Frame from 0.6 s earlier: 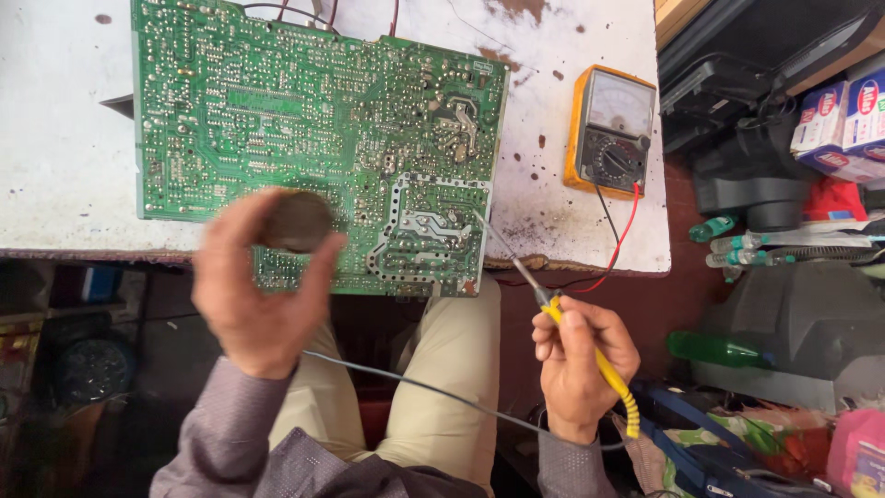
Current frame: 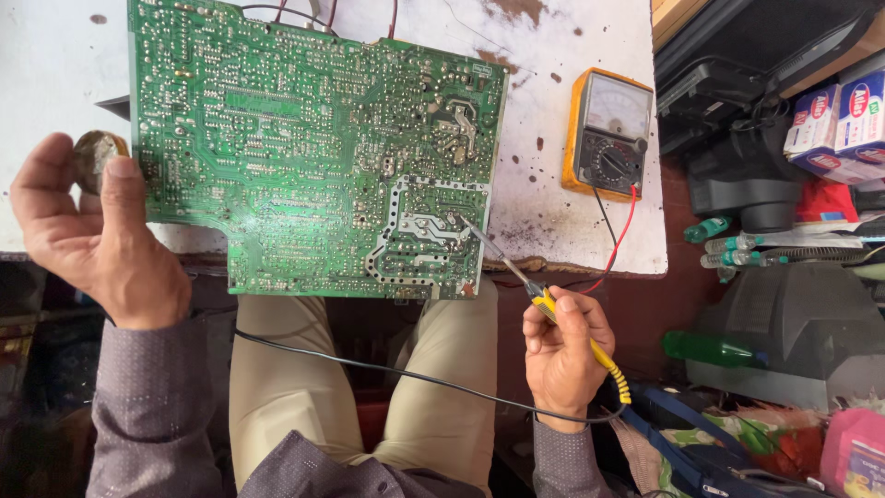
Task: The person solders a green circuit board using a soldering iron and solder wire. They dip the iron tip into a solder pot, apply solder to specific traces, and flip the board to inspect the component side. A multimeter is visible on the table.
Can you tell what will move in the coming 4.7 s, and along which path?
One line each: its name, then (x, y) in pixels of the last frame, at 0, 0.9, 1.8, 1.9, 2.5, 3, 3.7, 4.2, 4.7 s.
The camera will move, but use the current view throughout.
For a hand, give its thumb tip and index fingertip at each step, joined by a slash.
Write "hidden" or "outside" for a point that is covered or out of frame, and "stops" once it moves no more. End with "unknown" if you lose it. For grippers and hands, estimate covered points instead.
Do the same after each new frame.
yellow-handled soldering iron: (556, 310) (529, 335) (562, 338) (590, 331) (595, 304) (539, 319) (512, 317) (506, 318) (494, 325)
left hand: (126, 164)/(73, 149) (154, 164)/(77, 140) (153, 169)/(74, 142) (152, 169)/(74, 142) (135, 157)/(69, 140) (137, 163)/(65, 141) stops
right hand: (569, 303)/(558, 295) (526, 327)/(531, 313) (569, 328)/(566, 318) (607, 328)/(596, 318) (622, 306)/(601, 299) (545, 326)/(550, 311) (510, 318)/(515, 303) (503, 317)/(508, 303) (477, 318)/(482, 302)

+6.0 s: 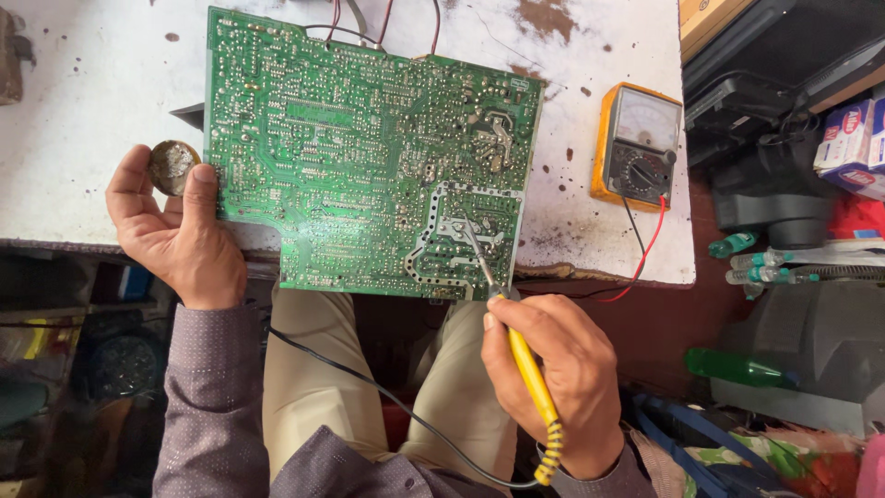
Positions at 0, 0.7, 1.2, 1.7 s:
yellow-handled soldering iron: (512, 332) (617, 318) (614, 315) (561, 280)
right hand: (493, 318)/(499, 303) (637, 319)/(625, 312) (637, 314)/(622, 305) (576, 281)/(569, 272)

